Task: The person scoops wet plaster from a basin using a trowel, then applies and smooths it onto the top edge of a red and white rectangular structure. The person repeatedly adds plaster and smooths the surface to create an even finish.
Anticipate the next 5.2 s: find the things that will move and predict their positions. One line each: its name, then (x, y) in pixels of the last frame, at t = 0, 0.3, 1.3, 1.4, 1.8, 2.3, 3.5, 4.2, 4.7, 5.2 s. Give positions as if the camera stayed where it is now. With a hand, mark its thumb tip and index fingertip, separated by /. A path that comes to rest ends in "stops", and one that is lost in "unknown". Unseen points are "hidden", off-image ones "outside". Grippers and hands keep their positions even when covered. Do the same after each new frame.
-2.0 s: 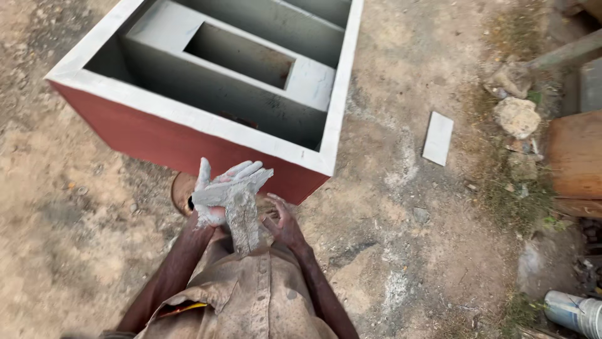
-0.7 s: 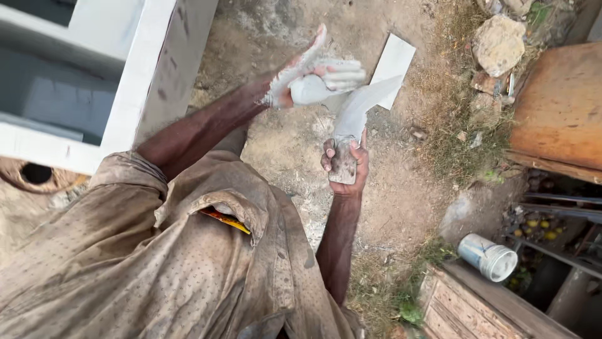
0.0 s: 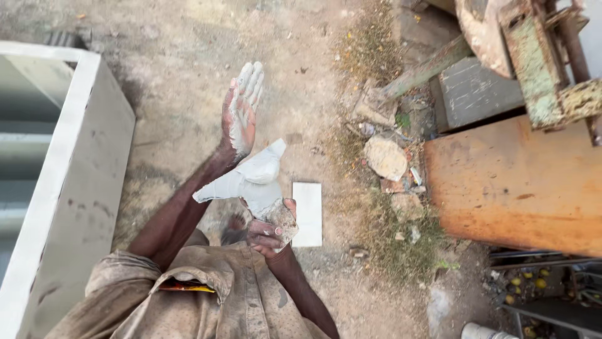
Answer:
T-shaped plaster trowel: (261, 194) (278, 103) outside outside outside outside outside outside outside outside
left hand: (233, 112)/(269, 96) (279, 64)/(282, 45) outside outside outside outside outside outside outside outside
right hand: (255, 245)/(252, 226) (302, 112)/(262, 107) outside outside outside outside outside outside outside outside

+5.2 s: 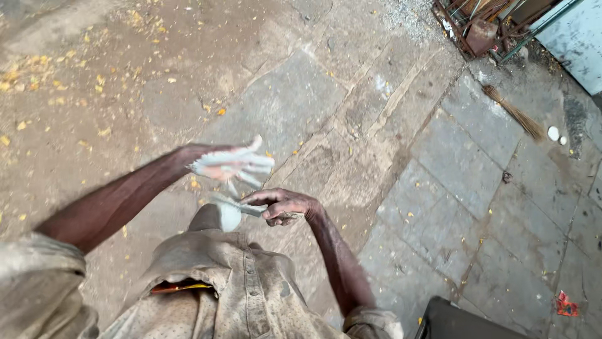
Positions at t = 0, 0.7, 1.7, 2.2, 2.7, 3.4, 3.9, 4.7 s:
T-shaped plaster trowel: (250, 209) (341, 48) outside outside outside outside outside outside
left hand: (247, 138)/(266, 162) (263, 7)/(274, 22) outside outside outside outside outside outside
right hand: (269, 215)/(248, 201) (350, 58)/(337, 50) outside outside outside outside outside outside

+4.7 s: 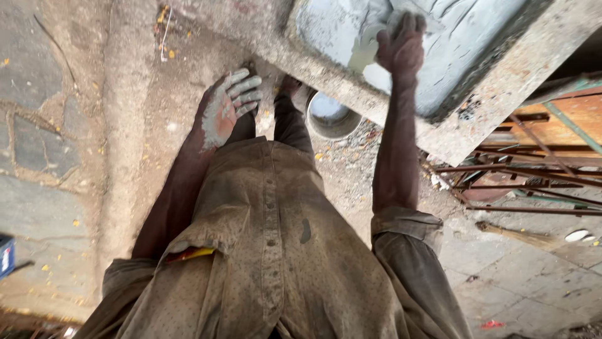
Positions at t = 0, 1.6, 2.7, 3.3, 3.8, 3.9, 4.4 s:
T-shaped plaster trowel: (406, 17) (430, 70) outside (394, 48) (402, 42) (422, 15) (433, 22)
left hand: (220, 89)/(243, 74) (250, 79)/(269, 75) (266, 71)/(282, 70) (268, 78)/(286, 82) (270, 84)/(286, 86) (269, 85)/(287, 87) (269, 94)/(285, 94)
right hand: (368, 9)/outside (423, 66)/(423, 66) outside (385, 48)/(402, 30) (391, 41)/(407, 34) (406, 13)/(415, 17) (409, 37)/(423, 22)

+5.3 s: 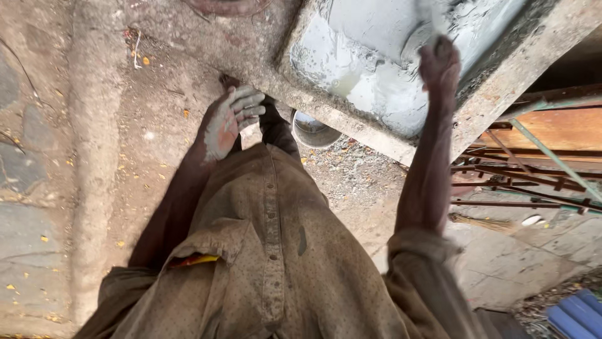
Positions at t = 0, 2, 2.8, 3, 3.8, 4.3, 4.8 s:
T-shaped plaster trowel: (436, 24) (374, 41) (445, 132) (391, 125) (388, 46) (440, 125) (363, 154)
left hand: (227, 90)/(251, 88) (254, 110)/(274, 109) (388, 49)/(422, 67) (381, 14)/(425, 25) (277, 46)/(324, 49) (385, 25)/(403, 51) (407, 93)/(427, 131)
right hand: (415, 35)/(423, 39) (351, 36)/(370, 16) (429, 160)/(435, 133) (385, 138)/(410, 120) (370, 47)/(393, 35) (438, 162)/(435, 125) (322, 180)/(371, 151)

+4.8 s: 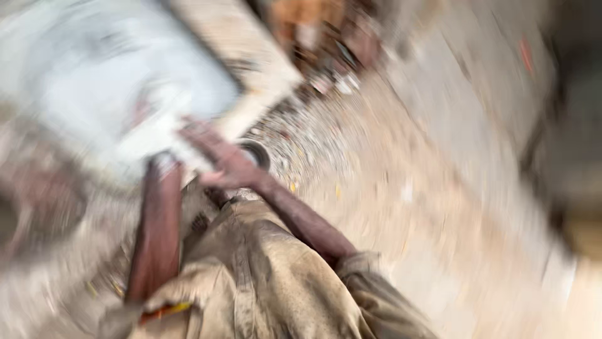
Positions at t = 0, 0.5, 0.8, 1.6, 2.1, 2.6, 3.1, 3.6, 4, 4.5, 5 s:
T-shaped plaster trowel: (183, 141) (325, 159) (358, 239) outside (415, 323) outside outside outside outside outside outside
left hand: (135, 97)/(178, 84) (242, 112)/(283, 119) (332, 178)/(356, 195) (446, 254)/(470, 297) (486, 302)/(463, 328) (492, 303)/(473, 325) outside outside outside outside outside
right hand: (201, 182)/(185, 133) (315, 199)/(317, 166) (358, 259)/(350, 236) outside/(407, 333) outside/(412, 317) outside outside outside outside outside outside

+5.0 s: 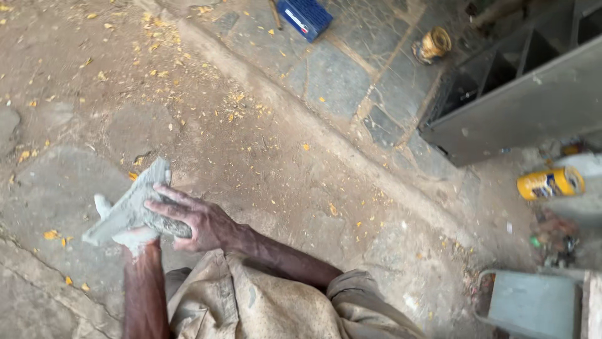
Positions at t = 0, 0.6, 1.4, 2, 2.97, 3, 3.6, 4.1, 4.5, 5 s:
T-shaped plaster trowel: (143, 209) (121, 178) (170, 156) (65, 196) outside outside outside outside outside hidden
left hand: (93, 201)/(149, 171) (7, 179)/(86, 136) (22, 163)/(102, 135) (2, 187)/(59, 154) outside outside outside outside unknown
right hand: (175, 244)/(149, 205) (154, 216)/(121, 178) (193, 161)/(162, 164) (97, 226)/(56, 189) outside outside outside outside outside unknown

